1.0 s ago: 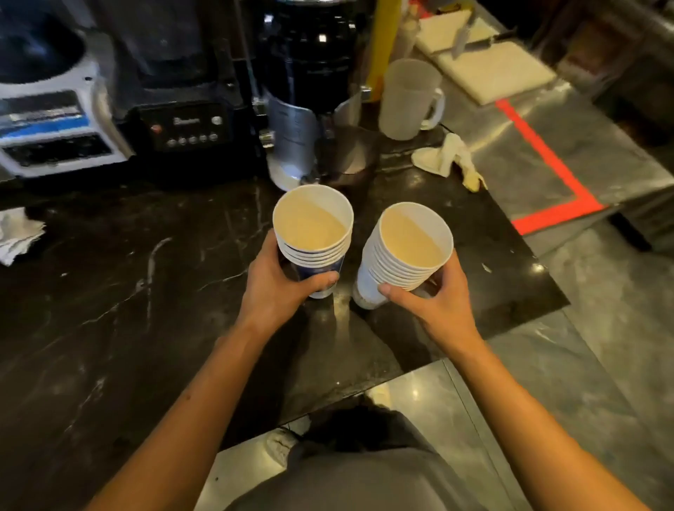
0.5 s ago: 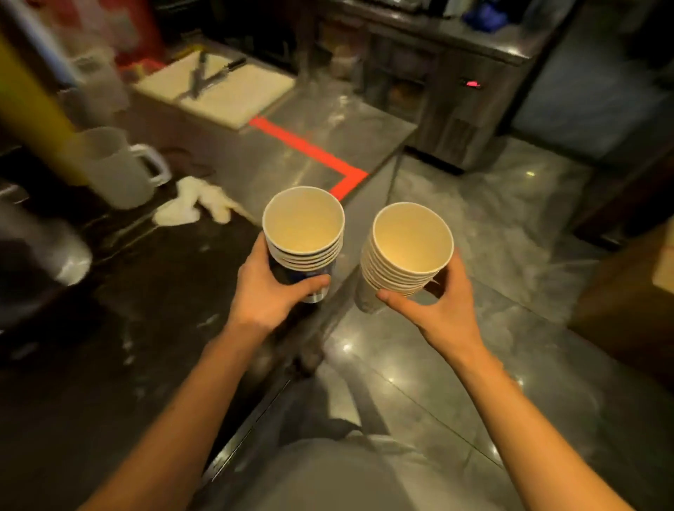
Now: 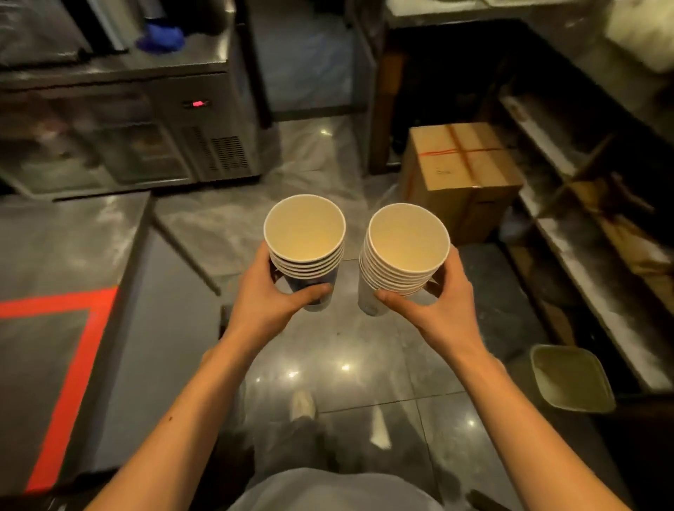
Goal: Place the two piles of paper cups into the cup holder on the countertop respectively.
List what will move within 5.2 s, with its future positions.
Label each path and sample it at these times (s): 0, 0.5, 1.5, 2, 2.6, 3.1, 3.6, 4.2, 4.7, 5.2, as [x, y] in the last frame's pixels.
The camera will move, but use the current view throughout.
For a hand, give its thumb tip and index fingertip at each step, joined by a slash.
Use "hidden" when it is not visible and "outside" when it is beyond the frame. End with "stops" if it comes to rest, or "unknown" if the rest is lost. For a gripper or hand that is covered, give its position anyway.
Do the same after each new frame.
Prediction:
stack of dark blue paper cups: [307, 255] [451, 119] outside outside outside outside outside outside outside outside
stack of white paper cups: [400, 260] [524, 119] outside outside outside outside stops
left hand: [333, 285]/[301, 230] [460, 132]/[453, 91] outside outside outside outside outside outside outside outside
right hand: [381, 290]/[426, 227] [496, 136]/[554, 106] outside outside outside outside outside outside outside outside

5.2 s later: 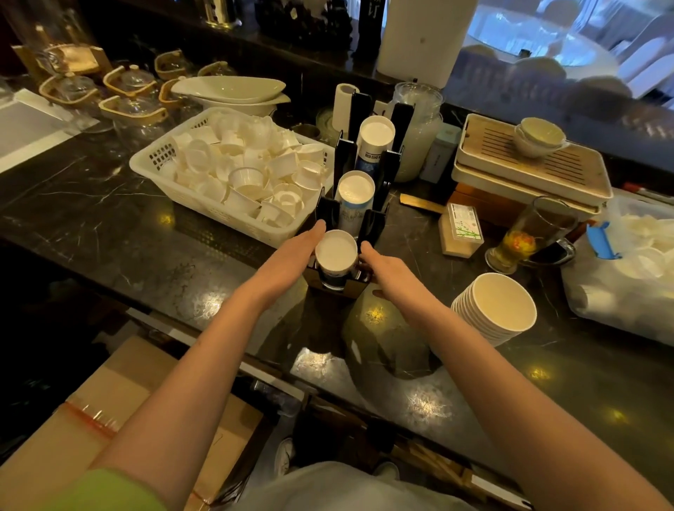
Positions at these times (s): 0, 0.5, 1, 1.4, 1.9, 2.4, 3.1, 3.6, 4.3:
stack of white paper cups: [485, 314] [485, 314] [485, 314] [485, 314] [495, 319] [496, 276] [372, 204] [364, 164] [359, 191]
left hand: [325, 222]/[336, 227] [326, 255]/[329, 232] [409, 271]/[414, 249] [489, 340]/[468, 266] [488, 346]/[489, 269] [486, 280]/[468, 196] [358, 143]/[349, 115] [339, 141]/[340, 167] [342, 159]/[357, 170]
right hand: [362, 242]/[354, 248] [353, 261]/[348, 238] [468, 268]/[478, 226] [517, 325]/[542, 277] [498, 342]/[526, 286] [527, 253]/[529, 205] [397, 182]/[396, 134] [380, 144]/[370, 164] [383, 169]/[373, 196]

